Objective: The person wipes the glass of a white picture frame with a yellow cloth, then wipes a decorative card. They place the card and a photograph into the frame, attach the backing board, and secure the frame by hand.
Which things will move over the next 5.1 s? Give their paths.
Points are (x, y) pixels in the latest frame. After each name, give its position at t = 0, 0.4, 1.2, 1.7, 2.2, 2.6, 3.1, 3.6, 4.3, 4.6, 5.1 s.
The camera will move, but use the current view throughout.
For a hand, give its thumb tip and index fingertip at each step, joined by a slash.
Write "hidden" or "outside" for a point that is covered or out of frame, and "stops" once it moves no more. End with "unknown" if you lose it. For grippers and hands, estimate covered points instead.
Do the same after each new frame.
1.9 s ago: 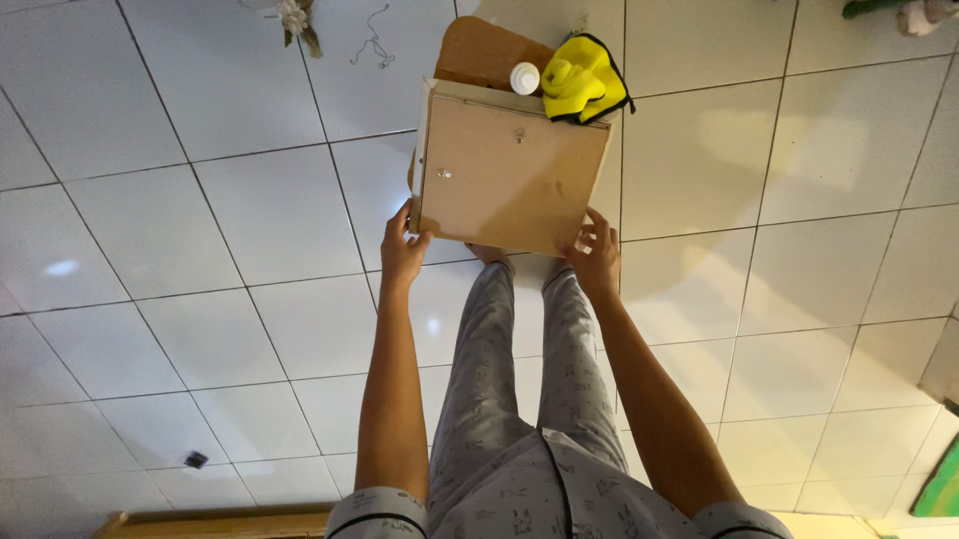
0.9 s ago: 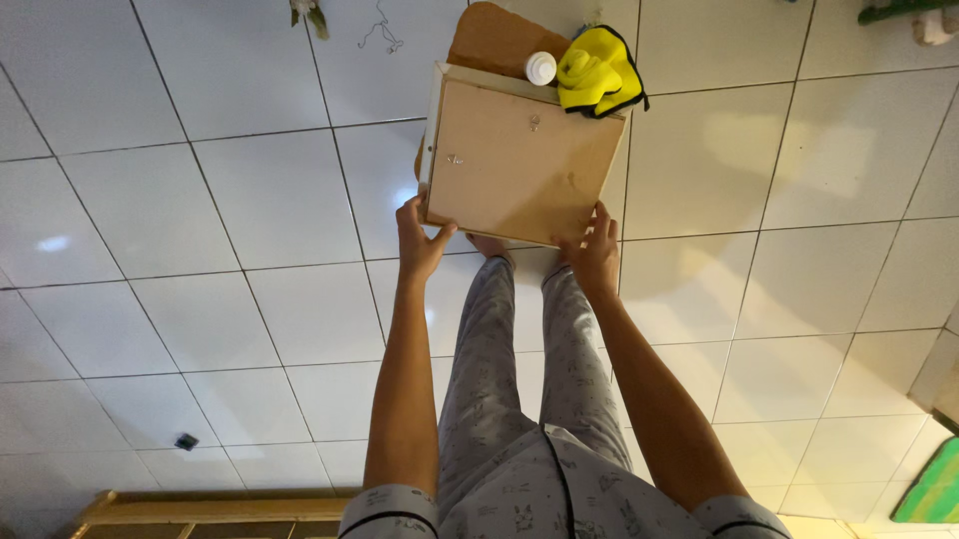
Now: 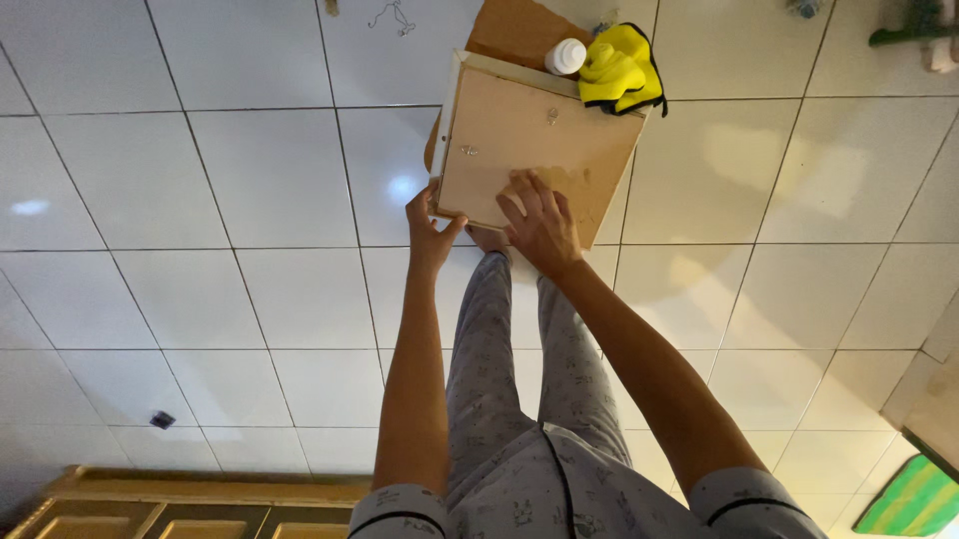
brown backing board: (536, 157) (540, 149) (541, 152) (540, 154) (543, 158) (531, 165) (449, 195) (373, 220) (374, 223) (377, 222) (382, 220)
left hand: (466, 219)/(433, 184) (472, 216)/(439, 184) (469, 216)/(427, 200) (447, 225)/(430, 198) (447, 214)/(444, 208) (442, 214)/(432, 214) (381, 269)/(373, 262) (336, 304)/(325, 303) (342, 306)/(335, 306) stops
right hand: (513, 226)/(501, 196) (519, 210)/(496, 188) (509, 232)/(495, 188) (511, 220)/(494, 198) (604, 235)/(618, 203) (594, 242)/(606, 218) (557, 235)/(557, 219) (498, 233)/(494, 213) (475, 208)/(472, 208) (482, 212)/(475, 210) (528, 235)/(534, 213)

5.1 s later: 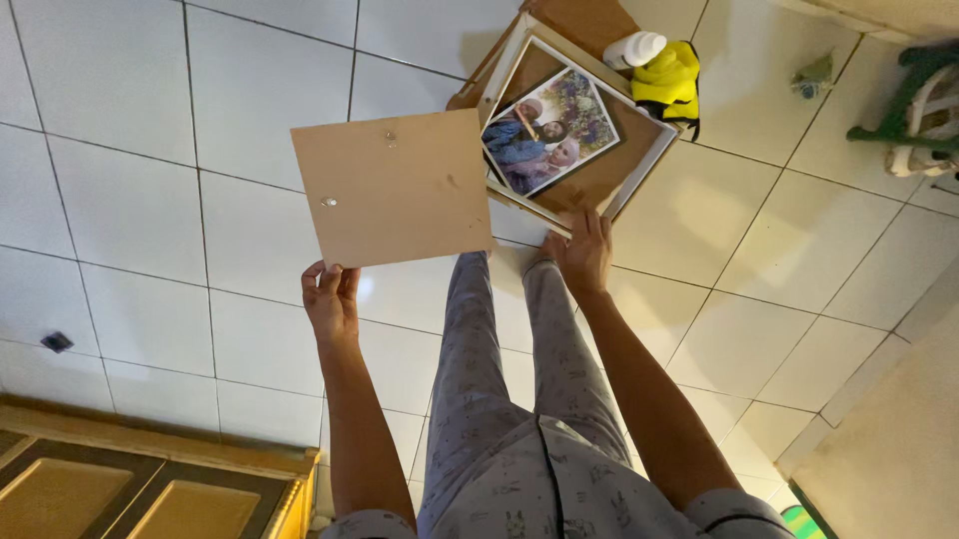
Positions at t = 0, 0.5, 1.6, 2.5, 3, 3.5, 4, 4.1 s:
brown backing board: (396, 186) (395, 180) (530, 172) (552, 159) (557, 158) (561, 150) stops
left hand: (336, 266)/(326, 264) (341, 262)/(328, 262) (428, 207)/(421, 203) (450, 190)/(440, 184) (454, 187)/(447, 181) (453, 179)/(449, 176) stops
right hand: (553, 234)/(566, 213) (564, 233)/(567, 230) (604, 240)/(618, 210) (611, 235)/(630, 202) (608, 242)/(623, 213) (606, 232)/(625, 208) (610, 232)/(637, 204) (611, 234)/(635, 202)

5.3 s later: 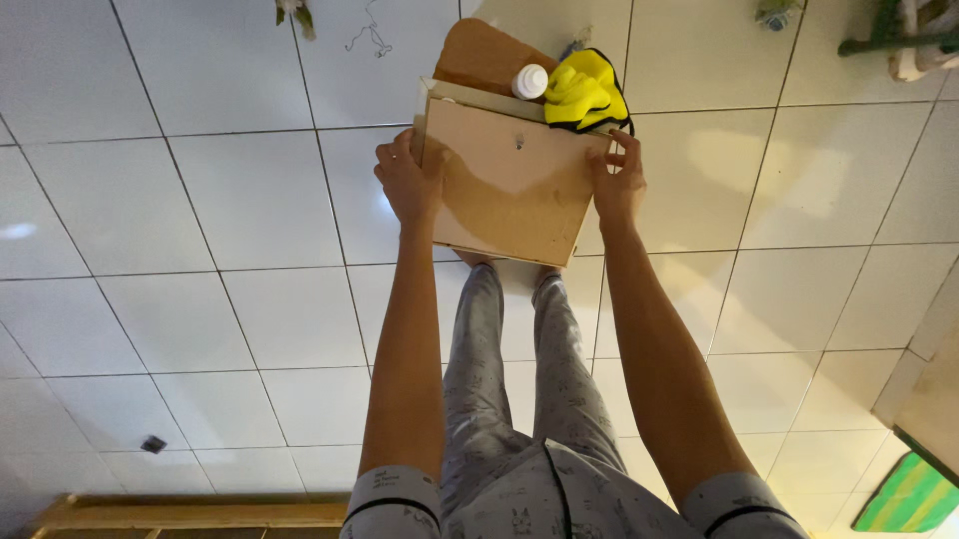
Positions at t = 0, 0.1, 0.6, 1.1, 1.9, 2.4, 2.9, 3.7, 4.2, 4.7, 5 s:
left hand: (442, 152)/(409, 132) (444, 158)/(413, 132) (440, 142)/(443, 108) (438, 149)/(445, 119) (435, 150)/(445, 119) (443, 149)/(452, 131) (445, 147)/(456, 127) (434, 149)/(449, 126) (434, 146)/(445, 120) (434, 147)/(449, 125) (434, 156)/(453, 135)
right hand: (592, 153)/(615, 132) (590, 154)/(611, 135) (536, 169)/(537, 159) (474, 155)/(485, 128) (476, 157)/(467, 128) (475, 156)/(464, 128) (478, 151)/(474, 129) (474, 152)/(476, 129) (472, 160)/(477, 131) (480, 156)/(477, 134) (548, 181)/(548, 160)

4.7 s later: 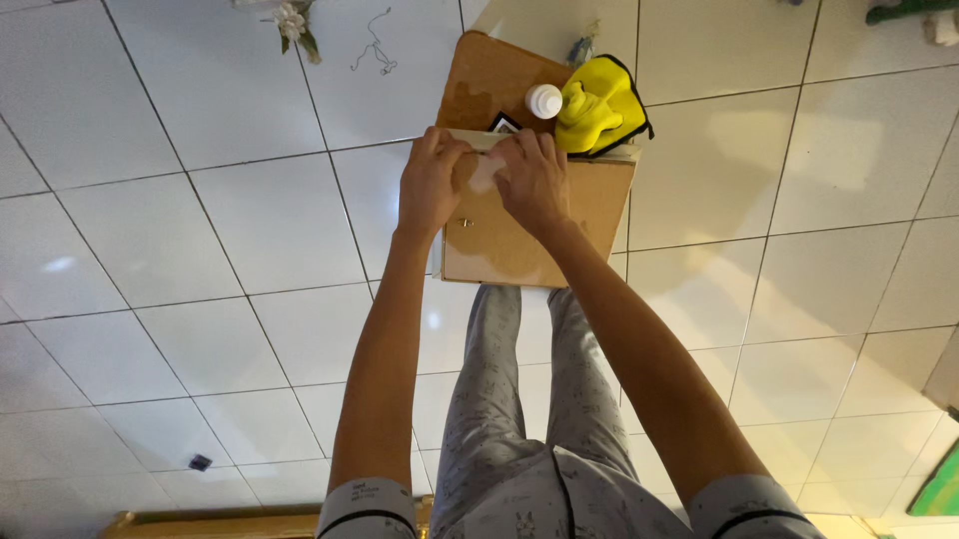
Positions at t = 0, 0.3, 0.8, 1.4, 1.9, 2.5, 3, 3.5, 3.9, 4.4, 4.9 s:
white picture frame: (530, 208) (533, 206) (524, 198) (521, 203) (520, 201) (521, 204) (519, 202) (520, 200) (522, 198) (524, 193) (521, 184)
left hand: (453, 171)/(467, 149) (453, 180)/(472, 158) (447, 161)/(428, 147) (481, 167)/(420, 145) (479, 167)/(418, 144) (487, 168)/(414, 140) (481, 164)/(411, 142) (481, 167)/(403, 138) (479, 186)/(417, 138) (473, 190)/(426, 157) (459, 202)/(429, 176)
right hand: (499, 177)/(496, 157) (572, 200)/(570, 179) (617, 158)/(625, 154) (609, 166)/(612, 150) (595, 174)/(611, 144) (590, 191)/(605, 167) (591, 178)/(601, 156) (596, 207)/(618, 185) (596, 202)/(616, 184) (610, 192)/(621, 178) (628, 189)/(631, 176)

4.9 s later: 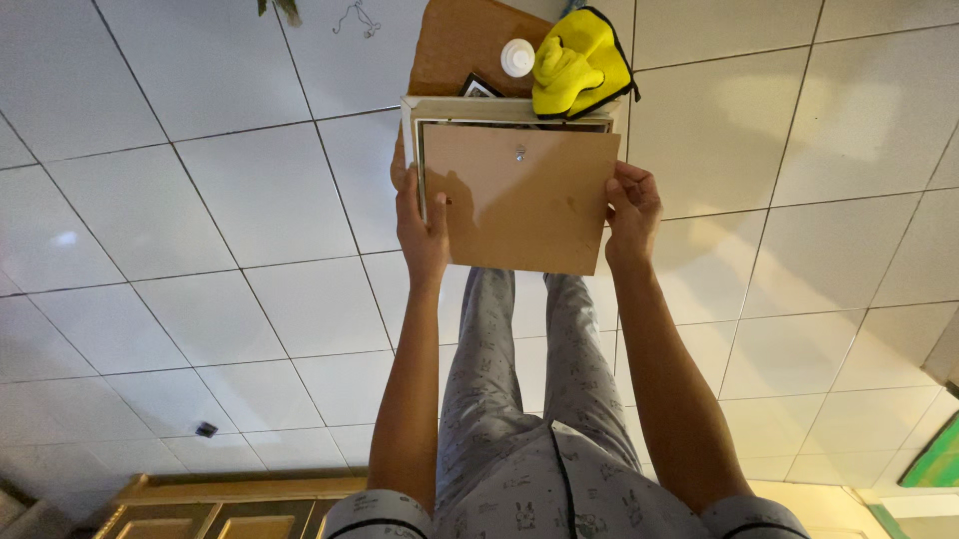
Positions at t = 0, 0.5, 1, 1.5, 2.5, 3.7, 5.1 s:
brown backing board: (518, 198) (492, 227) (421, 255) (401, 289) (406, 331) (375, 308) (482, 197)
white picture frame: (511, 178) (511, 178) (492, 184) (483, 178) (466, 151) (453, 183) (477, 182)
left hand: (442, 194)/(413, 169) (402, 222)/(402, 216) (334, 261)/(331, 256) (319, 305)/(317, 299) (333, 355)/(332, 350) (296, 327)/(300, 322) (393, 187)/(389, 182)
right hand: (612, 182)/(616, 170) (583, 206)/(589, 193) (542, 139)/(546, 131) (537, 128)/(537, 124) (510, 249)/(511, 249) (407, 209)/(392, 195) (569, 212)/(573, 193)

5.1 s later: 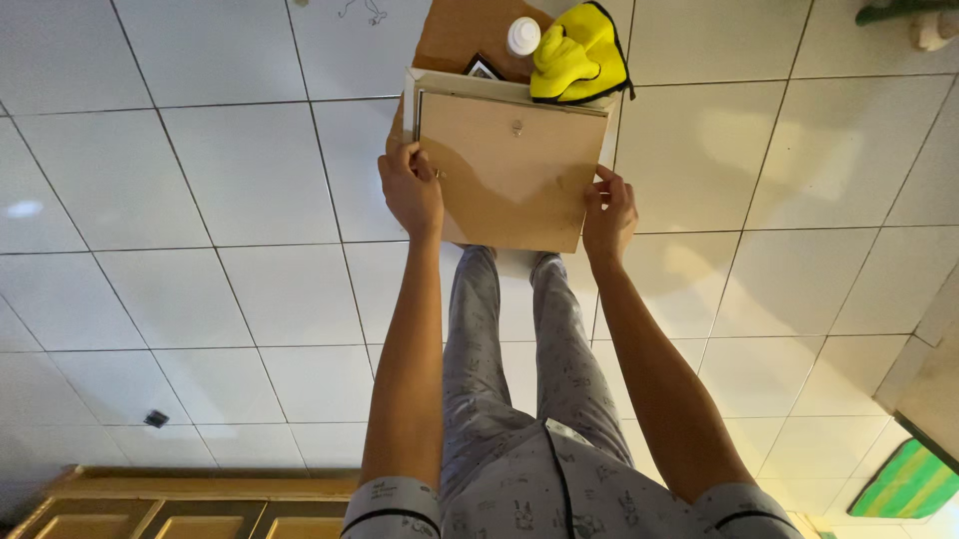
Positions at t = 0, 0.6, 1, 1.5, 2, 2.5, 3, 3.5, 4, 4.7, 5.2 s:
brown backing board: (508, 171) (509, 172) (510, 169) (513, 167) (515, 167) (517, 162) (516, 164) (520, 163) (524, 152) (515, 143) (506, 137)
white picture frame: (506, 156) (506, 156) (506, 156) (506, 156) (506, 156) (506, 156) (506, 156) (506, 156) (506, 156) (504, 141) (488, 139)
left hand: (420, 153)/(416, 149) (422, 156)/(417, 151) (421, 152)/(418, 147) (426, 153)/(420, 145) (430, 156)/(423, 153) (432, 146)/(422, 145) (428, 152)/(419, 151) (431, 152)/(421, 140) (427, 160)/(406, 153) (443, 205)/(402, 176) (439, 195)/(394, 183)
right hand: (591, 192)/(596, 174) (592, 196)/(605, 165) (593, 197)/(604, 167) (598, 195)/(605, 165) (598, 191)/(608, 162) (600, 190)/(610, 161) (602, 191)/(609, 162) (605, 188)/(612, 158) (606, 183)/(629, 153) (570, 204)/(603, 173) (550, 223)/(549, 208)

